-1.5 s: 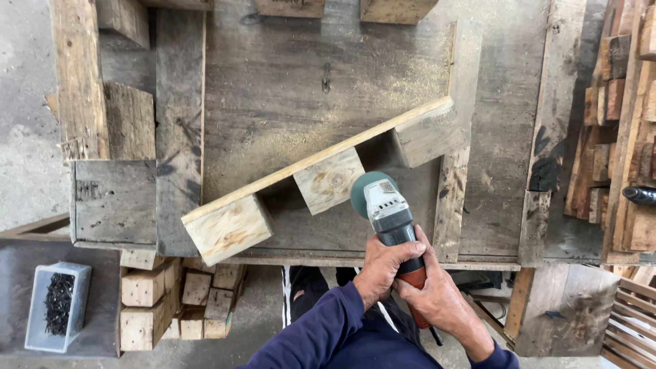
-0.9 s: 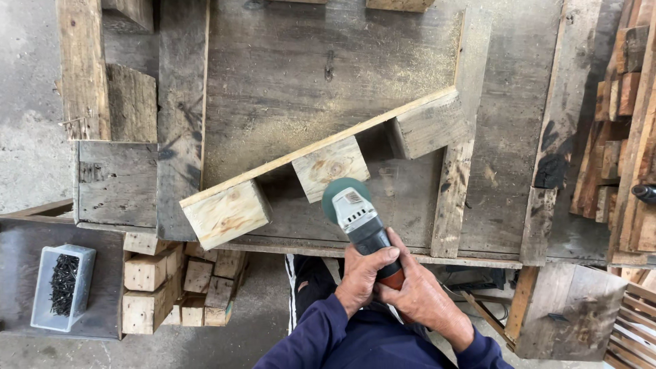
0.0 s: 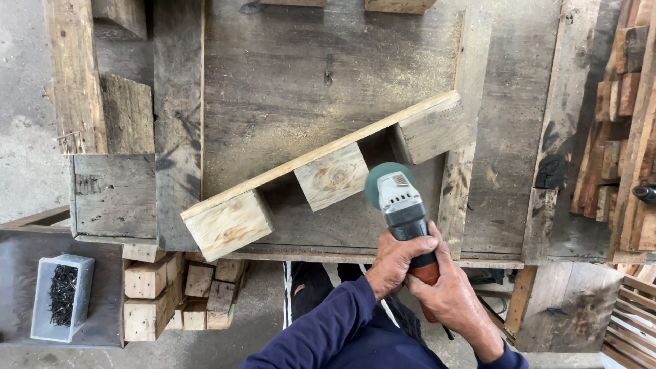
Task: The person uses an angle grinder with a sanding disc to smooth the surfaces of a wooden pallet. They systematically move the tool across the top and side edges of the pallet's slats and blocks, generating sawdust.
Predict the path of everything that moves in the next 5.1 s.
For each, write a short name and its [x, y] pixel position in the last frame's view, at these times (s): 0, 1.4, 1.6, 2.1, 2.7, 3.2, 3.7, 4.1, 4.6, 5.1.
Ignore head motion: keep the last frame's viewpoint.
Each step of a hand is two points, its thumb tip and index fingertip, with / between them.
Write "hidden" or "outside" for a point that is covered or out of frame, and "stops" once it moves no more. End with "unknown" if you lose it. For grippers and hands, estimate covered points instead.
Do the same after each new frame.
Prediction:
angle grinder with green sanding disc: [410, 232] [372, 220] [366, 232] [390, 222] [400, 237] [414, 271] [446, 246] [462, 228] [469, 261] [506, 259]
wooden pallet slat with three blocks: [329, 170] [329, 170] [329, 170] [329, 170] [329, 170] [329, 170] [329, 170] [329, 170] [368, 188] [322, 190]
left hand: [432, 241]/[428, 231] [392, 226]/[389, 219] [388, 236]/[386, 230] [407, 224]/[405, 217] [417, 239]/[415, 233] [434, 287]/[429, 269] [473, 276]/[456, 241] [398, 244]/[389, 237] [348, 206]/[330, 183] [335, 193]/[296, 156]
right hand: [408, 277]/[435, 218] [375, 268]/[396, 201] [371, 278]/[387, 209] [396, 268]/[408, 199] [406, 286]/[419, 215] [405, 318]/[437, 259] [437, 271]/[447, 239] [448, 254]/[458, 221] [441, 279]/[467, 251] [476, 272]/[503, 244]

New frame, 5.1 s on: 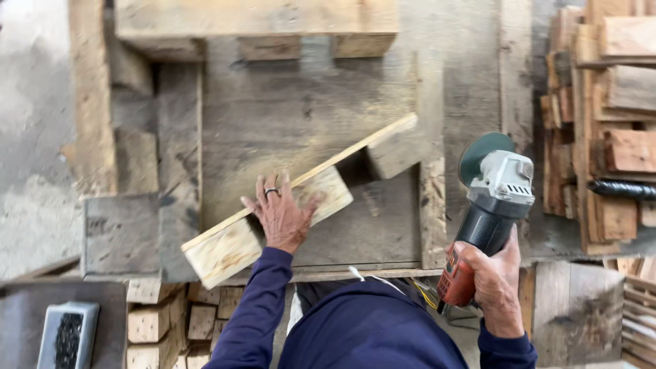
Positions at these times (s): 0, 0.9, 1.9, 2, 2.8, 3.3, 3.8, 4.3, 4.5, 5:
angle grinder with green sanding disc: [485, 225] [479, 189] [426, 177] [424, 176] [429, 172] [434, 167] [447, 162] [448, 153] [451, 158] [447, 163]
wooden pallet slat with three blocks: [315, 192] [322, 176] stops
left hand: [327, 191]/[288, 163] [425, 183]/[393, 169] [439, 168]/[434, 170] [439, 167]/[435, 169] [442, 163]/[439, 165] [452, 159]/[448, 160] [463, 152]/[457, 153] [466, 147]/[462, 152] [470, 150]/[465, 154] [465, 154]/[459, 156]
right hand: [459, 241]/[481, 214] [470, 211]/[476, 183] [436, 197]/[431, 155] [433, 197]/[431, 157] [434, 194]/[437, 160] [441, 187]/[446, 153] [450, 181]/[455, 148] [456, 176]/[458, 147] [456, 178]/[461, 145] [456, 182]/[454, 148]

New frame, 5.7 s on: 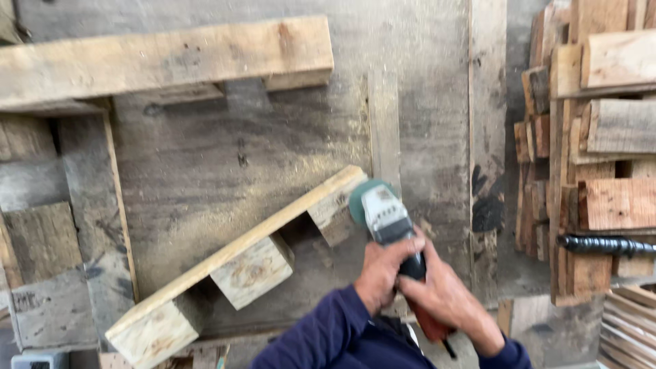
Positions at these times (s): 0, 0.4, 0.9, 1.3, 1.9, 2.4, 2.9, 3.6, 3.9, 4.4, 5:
angle grinder with green sanding disc: [399, 244] [405, 266] [390, 266] [386, 286] [423, 264] [415, 264] [378, 275] [402, 263] [400, 267] [401, 252] [409, 260]
left hand: [416, 242]/[415, 237] [423, 264]/[421, 257] [406, 266]/[405, 255] [399, 286]/[397, 272] [441, 267]/[438, 254] [432, 264]/[431, 251] [392, 271]/[391, 261] [417, 261]/[416, 251] [416, 260]/[414, 250] [419, 253]/[418, 248] [427, 255]/[424, 246]
right hand: [398, 277]/[416, 225] [404, 300]/[421, 242] [393, 304]/[402, 237] [390, 322]/[393, 253] [423, 298]/[433, 236] [414, 295]/[430, 232] [380, 312]/[390, 243] [402, 295]/[415, 233] [401, 296]/[414, 234] [404, 289]/[422, 233] [409, 289]/[425, 237]

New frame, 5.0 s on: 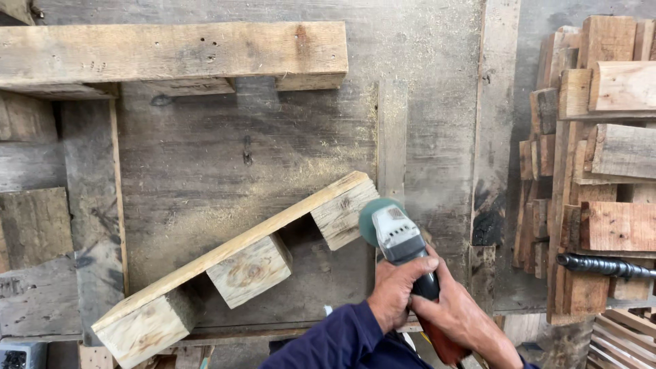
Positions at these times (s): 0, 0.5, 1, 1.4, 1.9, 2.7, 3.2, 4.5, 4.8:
angle grinder with green sanding disc: [412, 264] [404, 256] [388, 264] [375, 265] [381, 255] [397, 286] [407, 260] [436, 262] [433, 267]
left hand: [431, 260]/[428, 252] [421, 254]/[420, 248] [403, 256]/[401, 246] [389, 256]/[389, 246] [396, 260]/[397, 254] [410, 281]/[409, 270] [422, 261]/[420, 249] [454, 264]/[452, 254] [454, 267]/[450, 258]
right hand: [411, 294]/[429, 242] [404, 291]/[422, 231] [388, 295]/[403, 228] [375, 299]/[387, 229] [384, 299]/[400, 239] [397, 320]/[407, 249] [407, 296]/[422, 231] [431, 290]/[453, 234] [430, 300]/[450, 242]

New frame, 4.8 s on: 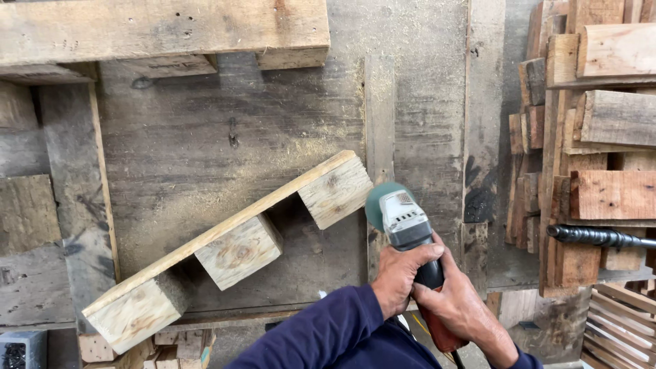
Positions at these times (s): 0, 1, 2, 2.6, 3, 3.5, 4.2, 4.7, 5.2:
angle grinder with green sanding disc: [416, 249] [377, 232] [349, 243] [375, 229] [385, 238] [401, 258] [400, 233] [396, 243] [385, 259]
left hand: [436, 249]/[433, 240] [395, 227]/[394, 221] [363, 237]/[364, 231] [392, 227]/[391, 220] [403, 233]/[403, 224] [418, 259]/[416, 250] [418, 231]/[415, 223] [413, 242]/[410, 236] [402, 265]/[400, 258]
right hand: [413, 282]/[433, 223] [380, 264]/[396, 204] [355, 278]/[363, 209] [374, 263]/[391, 204] [386, 269]/[402, 209] [396, 291]/[416, 235] [403, 272]/[416, 215] [396, 280]/[411, 224] [378, 296]/[398, 246]

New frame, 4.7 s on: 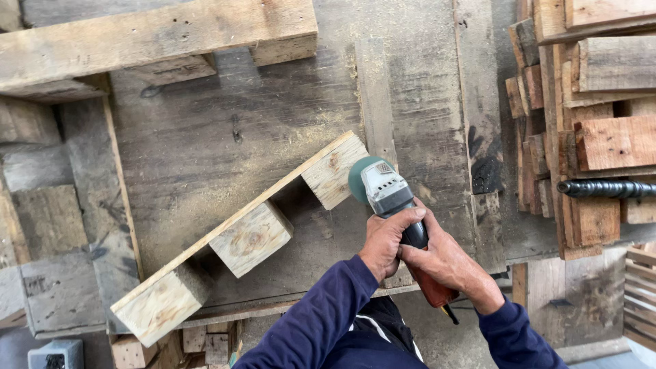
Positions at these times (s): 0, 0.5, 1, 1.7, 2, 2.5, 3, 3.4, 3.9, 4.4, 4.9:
angle grinder with green sanding disc: [401, 214] [392, 232] [358, 251] [372, 245] [401, 220] [401, 189] [413, 249] [416, 257] [373, 303] [370, 303] [399, 294]
wooden pallet slat with three blocks: [247, 234] [247, 234] [247, 234] [247, 234] [247, 234] [247, 234] [247, 234] [260, 223] [240, 198] [239, 185] [270, 205]
left hand: [417, 211]/[415, 206] [409, 235]/[407, 231] [373, 250]/[373, 242] [386, 242]/[386, 236] [419, 219]/[416, 211] [415, 183]/[416, 182] [432, 250]/[428, 243] [311, 244]/[278, 221] [236, 195]/[229, 179] [261, 216]/[220, 155] [256, 209]/[248, 176]
right hand: [403, 248]/[416, 196] [386, 267]/[405, 219] [356, 288]/[374, 226] [375, 281]/[386, 217] [400, 254]/[418, 199] [403, 225]/[416, 169] [406, 282]/[426, 234] [404, 287]/[404, 265] [363, 336]/[359, 293] [359, 324]/[354, 296] [388, 317]/[377, 294]

